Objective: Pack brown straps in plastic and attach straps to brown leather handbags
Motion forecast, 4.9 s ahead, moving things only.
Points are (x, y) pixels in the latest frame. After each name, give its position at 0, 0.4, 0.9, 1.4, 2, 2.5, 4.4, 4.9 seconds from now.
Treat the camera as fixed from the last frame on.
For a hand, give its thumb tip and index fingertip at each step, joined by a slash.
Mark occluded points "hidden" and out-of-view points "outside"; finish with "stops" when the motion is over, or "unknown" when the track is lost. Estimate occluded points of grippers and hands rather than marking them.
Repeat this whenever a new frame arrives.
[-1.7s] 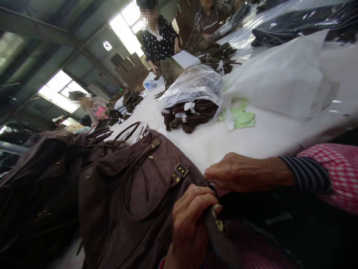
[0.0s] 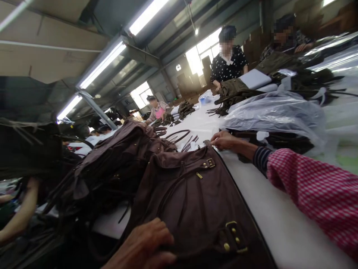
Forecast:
brown leather handbag: (193, 209) (204, 211) (205, 206) (194, 209) (187, 213) (206, 228) (202, 199) (196, 200)
right hand: (210, 143)/(212, 145) (198, 128)/(198, 127) (231, 174)/(230, 178) (220, 185)/(221, 186) (211, 172)/(206, 172) (214, 171)/(216, 173) (228, 161)/(227, 159) unknown

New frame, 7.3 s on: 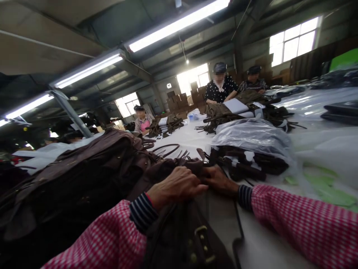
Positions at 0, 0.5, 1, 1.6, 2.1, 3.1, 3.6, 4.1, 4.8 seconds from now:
brown leather handbag: (187, 220) (178, 221) (183, 224) (180, 227) (180, 228) (180, 196) (175, 191) stops
left hand: (204, 187)/(192, 191) (196, 188)/(200, 184) (204, 197)/(202, 180) (205, 204)/(203, 179) (204, 202)/(208, 192) (188, 191)/(201, 191) (183, 192)/(187, 192) unknown
right hand: (200, 178)/(201, 180) (205, 177)/(204, 176) (210, 188)/(209, 187) (212, 183)/(211, 186) (212, 206)/(212, 211) (213, 211)/(204, 198) (353, 191)/(343, 186) (341, 185)/(318, 172) (327, 169)/(333, 176)

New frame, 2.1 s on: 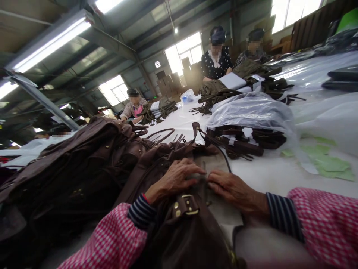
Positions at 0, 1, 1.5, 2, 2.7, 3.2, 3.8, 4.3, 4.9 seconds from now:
brown leather handbag: (179, 209) (177, 180) (172, 175) (172, 175) (173, 174) (173, 177) (173, 209) (175, 208) (175, 211)
small green packet: hidden hidden hidden hidden (323, 141) (332, 130) hidden hidden hidden
left hand: (201, 183)/(204, 173) (185, 174)/(198, 173) (180, 175)/(184, 175) unknown
right hand: (209, 186)/(209, 191) (210, 190)/(201, 179) (348, 159)/(338, 155) (336, 155)/(314, 144) (325, 140)/(329, 147) (341, 126)/(347, 131) (200, 173)/(201, 170) (206, 172)/(204, 168) (204, 171)/(199, 166)

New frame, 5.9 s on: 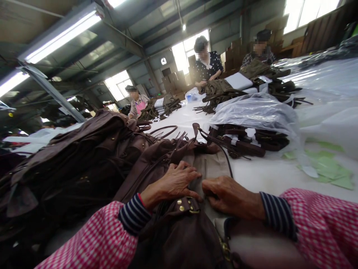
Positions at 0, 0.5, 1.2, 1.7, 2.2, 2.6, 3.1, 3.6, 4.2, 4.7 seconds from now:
brown leather handbag: (176, 205) (179, 200) (178, 194) (175, 176) (174, 167) (172, 183) (172, 181) (174, 171) (174, 175) (178, 177)
bundled brown strap: (242, 146) (242, 146) (242, 146) (242, 146) (242, 146) (234, 140) (257, 176) (260, 179) stops
left hand: (202, 203)/(202, 177) (196, 166)/(200, 165) (202, 160)/(204, 157) (203, 155)/(203, 156) (199, 150)/(197, 153) (198, 152)/(198, 154) (199, 152)/(198, 154) stops
right hand: (214, 195)/(211, 196) (210, 175)/(212, 173) (209, 157)/(206, 157) (208, 153)/(204, 151) (198, 149)/(197, 148) (249, 147)/(248, 145) (280, 179)/(280, 187) (338, 165)/(342, 170) (339, 172)/outside outside

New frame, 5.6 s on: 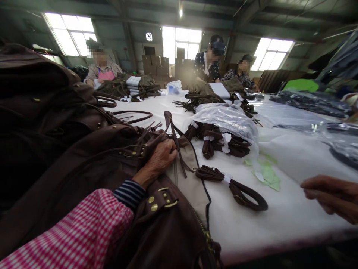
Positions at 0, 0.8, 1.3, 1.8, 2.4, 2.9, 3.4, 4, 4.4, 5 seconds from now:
brown leather handbag: (134, 194) (136, 198) (138, 192) (138, 193) (138, 192) (139, 195) (136, 196) (137, 199) (142, 197) (143, 194)
bundled brown strap: (229, 184) (229, 184) (229, 184) (229, 184) (229, 184) (233, 192) (233, 196) (198, 184) (188, 185) (189, 184)
left hand: (174, 151)/(174, 153) (175, 153)/(174, 154) (174, 152)/(174, 154) (174, 151)/(174, 153) (178, 155)/(180, 157) (177, 150)/(176, 152) (175, 148)/(174, 151) (173, 150)/(170, 152) stops
right hand: (308, 192)/(302, 189) (207, 169)/(210, 170) (228, 160)/(234, 163) (225, 164)/(231, 168) (217, 167)/(222, 170) (208, 174)/(208, 173) (213, 185)/(209, 180) (181, 164)/(180, 165) stops

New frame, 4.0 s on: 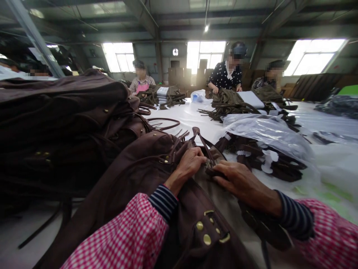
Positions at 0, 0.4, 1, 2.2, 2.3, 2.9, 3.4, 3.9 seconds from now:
brown leather handbag: (171, 205) (174, 204) (176, 201) (176, 201) (176, 200) (173, 200) (167, 195) (170, 196)
bundled brown strap: (246, 205) (232, 205) (233, 203) (233, 203) (233, 201) (242, 196) (243, 186) (252, 187)
left hand: (205, 159)/(203, 161) (206, 160)/(204, 162) (206, 161)/(204, 163) (207, 161)/(205, 163) (206, 161)/(206, 164) (202, 165)/(207, 167) (203, 158)/(204, 160) (212, 153)/(208, 155)
right hand: (216, 177)/(214, 177) (216, 176)/(212, 175) (218, 174)/(214, 177) (216, 174)/(212, 177) (215, 174)/(212, 176) (213, 175)/(209, 167) (246, 174)/(240, 170) (243, 179)/(243, 184)

